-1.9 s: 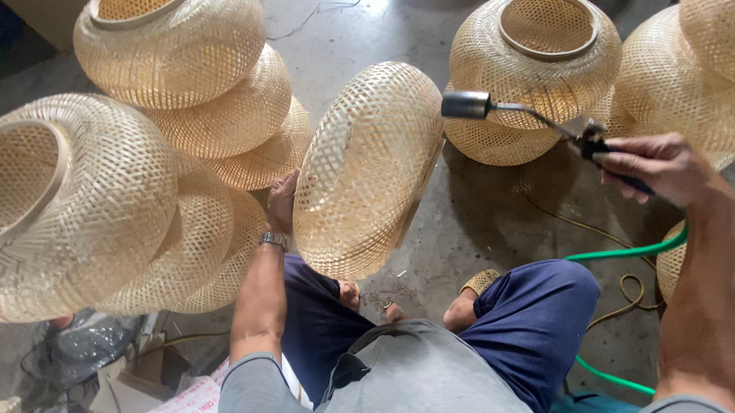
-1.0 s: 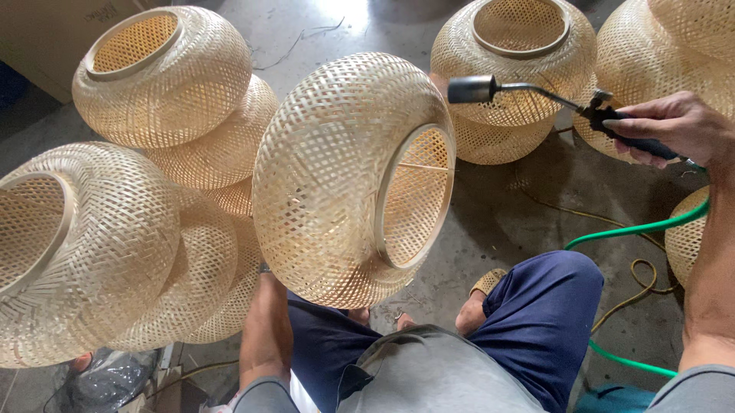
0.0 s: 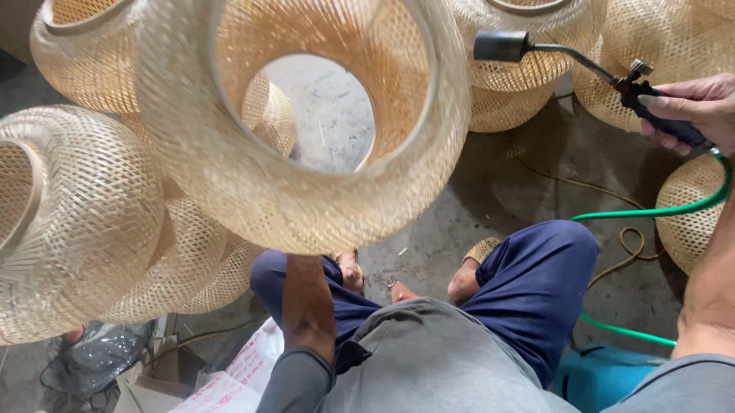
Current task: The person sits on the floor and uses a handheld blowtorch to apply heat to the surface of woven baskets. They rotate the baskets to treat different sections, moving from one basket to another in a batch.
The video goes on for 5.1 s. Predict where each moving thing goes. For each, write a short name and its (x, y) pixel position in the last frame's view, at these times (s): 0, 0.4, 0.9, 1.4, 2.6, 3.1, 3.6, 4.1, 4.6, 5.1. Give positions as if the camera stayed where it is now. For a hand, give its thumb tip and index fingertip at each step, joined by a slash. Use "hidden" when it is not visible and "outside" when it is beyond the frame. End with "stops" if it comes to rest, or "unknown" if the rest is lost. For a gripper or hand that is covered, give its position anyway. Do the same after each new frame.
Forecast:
handheld gas blowtorch: (597, 70) (560, 116) (539, 103) (519, 63) (527, 145) (560, 32) (555, 101) (557, 63) (536, 106) (528, 65)
round woven bamboo basket: (303, 103) (273, 91) (280, 110) (329, 122) hidden hidden hidden hidden hidden hidden
left hand: (288, 182)/(304, 174) (260, 144)/(280, 131) (242, 141)/(264, 125) (258, 187)/(280, 172) unknown
right hand: (645, 101)/(636, 110) (615, 152)/(600, 147) (587, 128)/(572, 128) (563, 89)/(554, 87) (573, 167)/(564, 169) (614, 61)/(599, 62) (594, 122)/(584, 130) (603, 88)/(592, 86) (575, 128)/(567, 129) (571, 92)/(564, 103)

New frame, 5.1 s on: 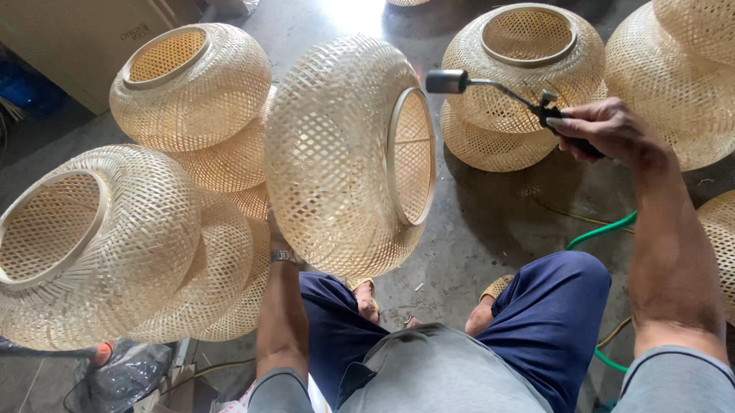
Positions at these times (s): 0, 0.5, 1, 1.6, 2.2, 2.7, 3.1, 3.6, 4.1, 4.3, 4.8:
handheld gas blowtorch: (519, 100) (494, 114) (502, 174) (518, 164) (537, 121) (536, 105) (521, 167) (502, 107) (524, 123) (530, 161) (529, 65)
round woven bamboo basket: hidden hidden hidden hidden hidden hidden (330, 135) (327, 148) (305, 136) (302, 132) (338, 156)
right hand: (558, 122)/(555, 132) (545, 139)/(543, 147) (557, 192)/(542, 179) (565, 184)/(552, 182) (574, 140)/(573, 157) (592, 124)/(577, 119) (582, 186)/(566, 176) (558, 129)/(544, 121) (566, 145)/(557, 151) (574, 179)/(565, 182) (576, 89)/(564, 88)

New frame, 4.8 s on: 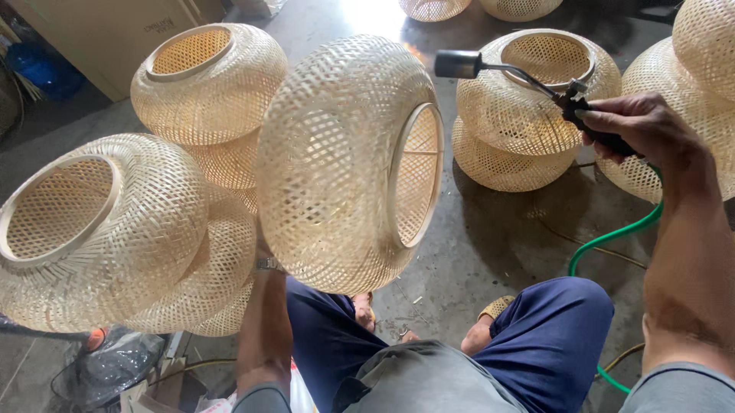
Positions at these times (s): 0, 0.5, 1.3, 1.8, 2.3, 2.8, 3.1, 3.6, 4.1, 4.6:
handheld gas blowtorch: (544, 89) (508, 152) (516, 169) (538, 115) (519, 105) (514, 149) (516, 167) (492, 187) (495, 168) (478, 114)
round woven bamboo basket: (349, 164) (334, 152) (275, 136) (318, 159) (339, 166) (321, 154) (316, 144) (305, 139) (301, 145) (300, 151)
left hand: (277, 196)/(294, 189) (280, 177)/(296, 171) (249, 180)/(266, 170) (254, 182)/(271, 172) (265, 209)/(282, 200) (255, 206)/(276, 190) (253, 196)/(274, 179) (250, 188)/(270, 170) (245, 196)/(264, 179) (246, 208)/(266, 192)
right hand: (590, 117)/(578, 114) (569, 174)/(558, 162) (562, 191)/(553, 192) (578, 135)/(572, 145) (573, 125)/(562, 122) (554, 168)/(544, 168) (557, 190)/(545, 190) (549, 206)/(533, 197) (551, 192)/(540, 179) (515, 133)/(513, 135)

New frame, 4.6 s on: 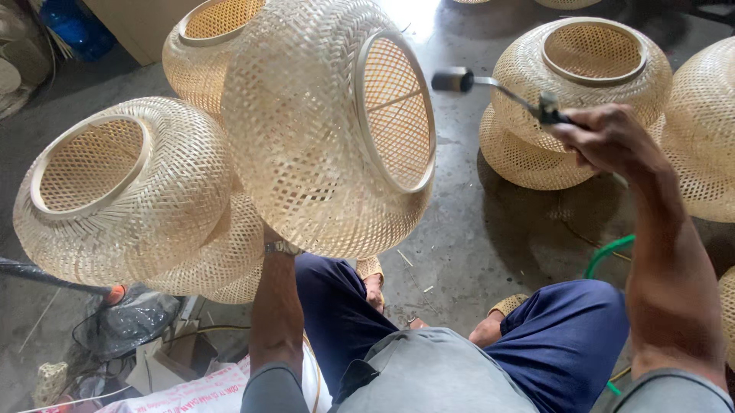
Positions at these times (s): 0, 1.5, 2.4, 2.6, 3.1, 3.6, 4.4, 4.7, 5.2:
handheld gas blowtorch: (520, 101) (556, 110) (519, 183) (521, 149) (562, 54) (551, 183) (607, 136) (630, 138) (629, 160)
round woven bamboo basket: (328, 124) (349, 124) (325, 100) (325, 112) (388, 140) (386, 115) (378, 150) (385, 176) (392, 171)
left hand: (270, 176)/(291, 162) (272, 166)/(293, 152) (236, 123)/(259, 106) (224, 133)/(252, 116) (336, 152)/(331, 143) (316, 128)/(329, 128) (373, 129)/(370, 143) (404, 158)/(393, 162) (427, 195)/(416, 189)
right hand: (558, 124)/(554, 127) (592, 136)/(583, 137) (563, 202)/(556, 210) (559, 167)/(552, 177) (612, 84)/(606, 94) (606, 205)/(601, 205) (617, 180)/(618, 200) (639, 165)/(632, 191) (632, 159)/(624, 179)

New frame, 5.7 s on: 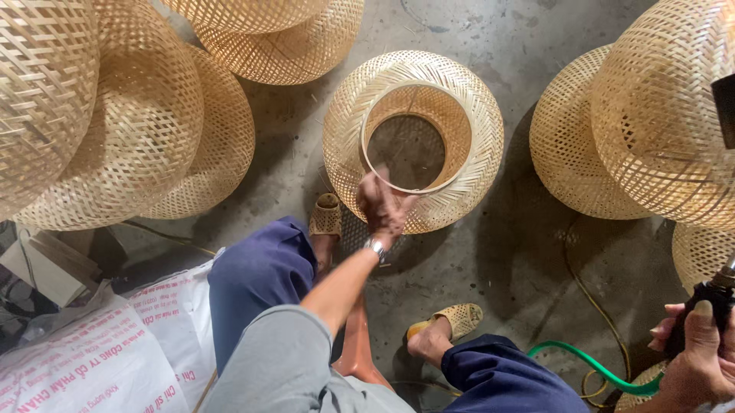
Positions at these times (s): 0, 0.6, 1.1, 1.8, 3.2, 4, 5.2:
handheld gas blowtorch: (721, 281) outside outside outside outside outside outside
round woven bamboo basket: (412, 141) (424, 115) (433, 55) (446, 31) (460, 47) stops
round woven bamboo basket: (678, 112) (678, 112) (678, 112) (678, 112) (678, 112) (668, 121) (430, 235)
left hand: (416, 198)/(384, 170) (421, 193)/(390, 197) (429, 128)/(393, 135) (452, 98)/(420, 95) (571, 232)/(594, 190) (696, 209)/outside (423, 312)/(440, 278)
right hand: (702, 318)/(676, 317) (702, 297)/(682, 300) (697, 304)/(682, 299) (699, 329)/(690, 322) outside outside outside

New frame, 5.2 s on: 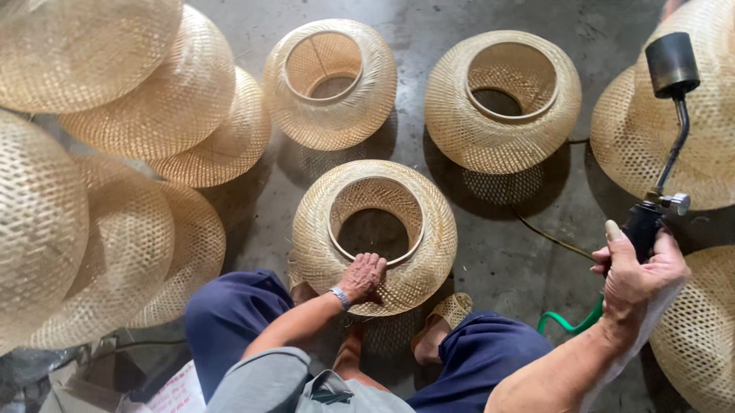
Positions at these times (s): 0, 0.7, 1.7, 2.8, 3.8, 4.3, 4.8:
handheld gas blowtorch: (667, 170) (559, 199) (437, 192) (374, 167) (319, 213) (340, 236) (342, 278)
round woven bamboo basket: (374, 236) (355, 223) stops
left hand: (382, 301)/(381, 264) (340, 268)/(336, 229) (228, 258)/(216, 265) (240, 234)/(240, 251) (235, 265)/(213, 255) (229, 272)/(209, 265) (228, 270)/(208, 261)
right hand: (615, 222)/(617, 231) (559, 250)/(570, 251) (449, 218)/(468, 218) (387, 186)/(406, 187) (341, 234)/(349, 231) (362, 262)/(371, 250) (367, 297)/(376, 286)

